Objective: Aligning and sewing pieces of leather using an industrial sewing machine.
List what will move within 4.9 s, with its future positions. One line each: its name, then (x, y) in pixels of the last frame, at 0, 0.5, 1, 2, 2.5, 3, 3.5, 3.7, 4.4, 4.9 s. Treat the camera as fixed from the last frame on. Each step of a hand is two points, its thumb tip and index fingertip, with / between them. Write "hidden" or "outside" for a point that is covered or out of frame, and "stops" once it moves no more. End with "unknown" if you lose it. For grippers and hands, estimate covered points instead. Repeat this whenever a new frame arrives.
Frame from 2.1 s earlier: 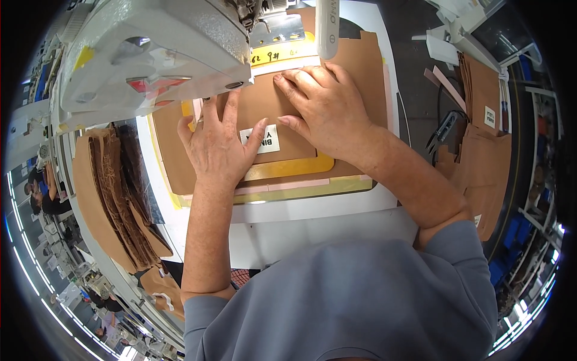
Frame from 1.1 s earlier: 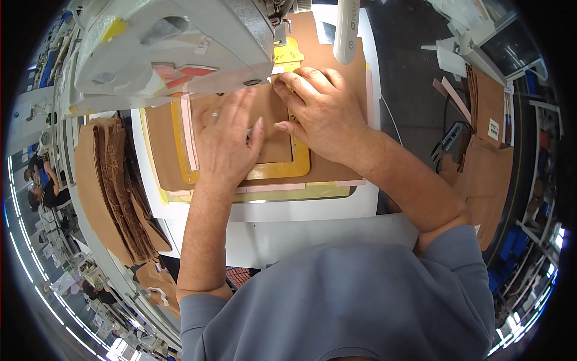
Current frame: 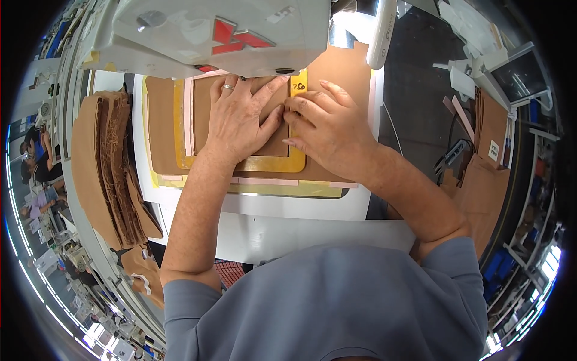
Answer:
brown leather panel with labelled pocket: (260, 110) (260, 111) (259, 114) (259, 103) (259, 89) (259, 79) (255, 76) (256, 77) (321, 39) (323, 38)
yellow sewing template frame: (241, 108) (241, 115) (239, 116) (241, 108) (241, 93) (241, 80) (242, 74) (243, 70) (245, 53) (245, 50)
left hand: (275, 109)/(283, 77) (281, 106)/(287, 73) (284, 108)/(287, 74) (282, 106)/(288, 82) (282, 96)/(287, 79) (279, 95)/(285, 79) (276, 98)/(286, 80) (280, 99)/(287, 80) (280, 101)/(283, 82) (277, 106)/(279, 87)
right hand: (292, 142)/(294, 118) (300, 161)/(299, 157) (299, 160)/(299, 157) (298, 156)/(298, 151) (299, 142)/(296, 136) (299, 131)/(295, 118) (300, 120)/(295, 102) (303, 112)/(300, 94) (308, 91)/(303, 72) (308, 90)/(304, 69)

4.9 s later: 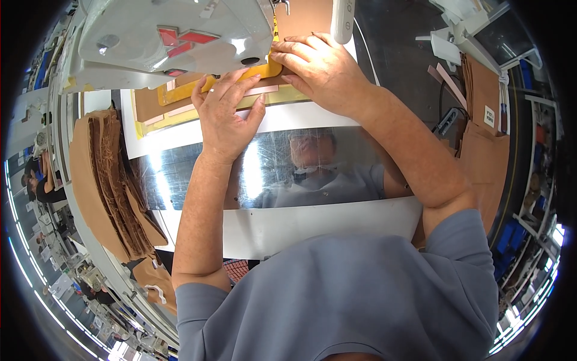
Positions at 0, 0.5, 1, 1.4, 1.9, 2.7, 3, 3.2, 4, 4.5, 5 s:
brown leather panel with labelled pocket: (293, 25) (290, 27) (278, 42) (298, 30) (293, 25) (362, 105) (456, 189) (456, 179) (473, 177) stops
translucent white strip: hidden hidden hidden hidden hidden hidden hidden hidden hidden (423, 40) (384, 90)
yellow sewing template frame: (218, 50) (217, 50) (306, 32) stops
left hand: (259, 99)/(257, 80) (250, 107)/(247, 87) (181, 104)/(167, 93) (216, 99)/(190, 81) (224, 95)/(210, 84) (266, 184)/(253, 187) (385, 253)/(384, 245) (386, 252)/(388, 243) (302, 163)/(296, 162) (305, 145)/(302, 144) (362, 125)/(346, 95)
right hand: (287, 79)/(279, 58) (289, 84)/(280, 63) (343, 47)/(354, 26) (384, 43)/(403, 30) (382, 45)/(390, 36) (445, 122)/(451, 104) (504, 201)/(512, 189) (504, 216)/(510, 213) (427, 44)/(430, 45) (432, 41)/(434, 41) (377, 106)/(378, 100)

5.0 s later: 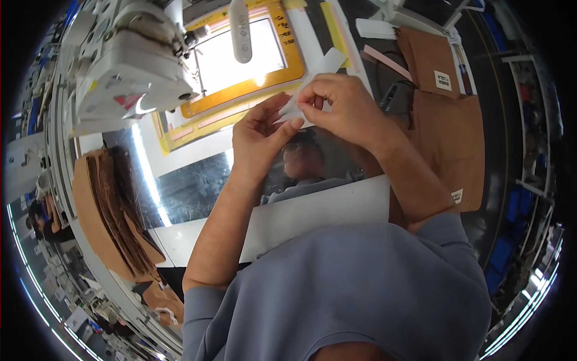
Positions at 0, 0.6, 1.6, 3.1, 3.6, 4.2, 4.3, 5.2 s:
translucent white strip: (311, 86) (317, 115) (262, 118) (248, 105) (253, 100) (245, 103) stops
left hand: (296, 121)/(283, 100) (320, 181)/(322, 161) (223, 142)/(227, 125) (225, 124)/(216, 111) (252, 146)/(214, 108) (229, 133)/(206, 105) (229, 133)/(207, 106) (222, 127)/(207, 107)
right hand: (306, 102)/(307, 96) (325, 86)/(331, 71) (305, 125)/(299, 109) (296, 115)/(287, 97) (291, 122)/(292, 84) (268, 128)/(270, 83) (269, 127)/(271, 82) (266, 122)/(268, 78)

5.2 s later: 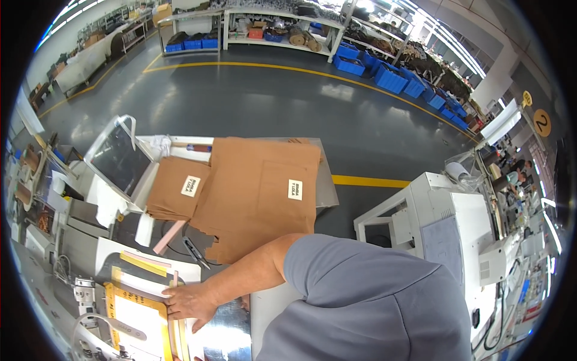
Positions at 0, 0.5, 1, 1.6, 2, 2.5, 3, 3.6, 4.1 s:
left hand: (194, 357)/(177, 359) (190, 354)/(172, 356) (190, 354)/(170, 355) (192, 351)/(170, 353) (191, 352)/(169, 355) (190, 350)/(166, 353) (186, 352)/(168, 358) (191, 359)/outside outside
right hand: (196, 333)/(166, 317) (193, 330)/(165, 316) (192, 330)/(163, 314) (184, 336)/(158, 313) (183, 335)/(156, 309) (182, 334)/(156, 309) (181, 332)/(154, 305) (183, 325)/(158, 293) (169, 249)/(164, 238)

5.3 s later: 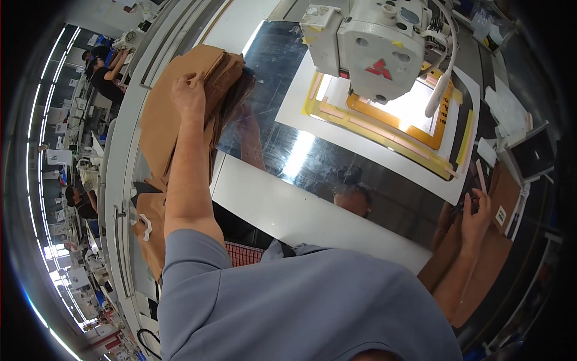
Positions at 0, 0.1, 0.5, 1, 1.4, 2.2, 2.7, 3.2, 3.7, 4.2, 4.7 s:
plain brown leather panel: (176, 108) (176, 106) (174, 105) (170, 111) (169, 114) (370, 183) (371, 197) (364, 187) (368, 178) (385, 129) (388, 116)
left hand: (205, 73)/(197, 75) (200, 77)/(192, 79) (201, 77)/(197, 77) (204, 73)/(199, 73) (194, 69)/(189, 72) (354, 200)/(352, 168) (336, 156)/(315, 130) (325, 129)/(318, 125) (333, 101)/(327, 101) (333, 60)/(329, 52) (314, 51)/(309, 44)
right hand: (470, 197)/(475, 192) (466, 195)/(471, 189) (458, 198)/(462, 191) (446, 199)/(448, 194) (440, 200)/(441, 194) (411, 191)/(412, 178) (441, 187)/(442, 177) (428, 165)/(432, 170) (437, 147)/(440, 154) (445, 98)/(450, 103) (456, 72)/(460, 74)

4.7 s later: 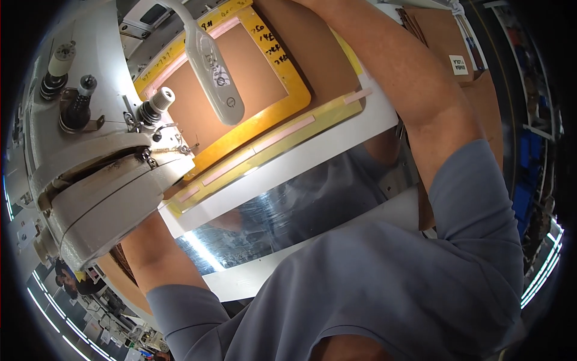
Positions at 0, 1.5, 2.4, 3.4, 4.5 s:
plain brown leather panel: (248, 86) (224, 81) stops
left hand: (131, 139)/(124, 135) (217, 200)/(169, 188) (214, 193)/(174, 182) (203, 195)/(173, 181) (202, 195)/(172, 183)
right hand: outside (353, 125)/(346, 83) (356, 115)/(345, 80) (353, 112)/(355, 81) (357, 108)/(356, 83)

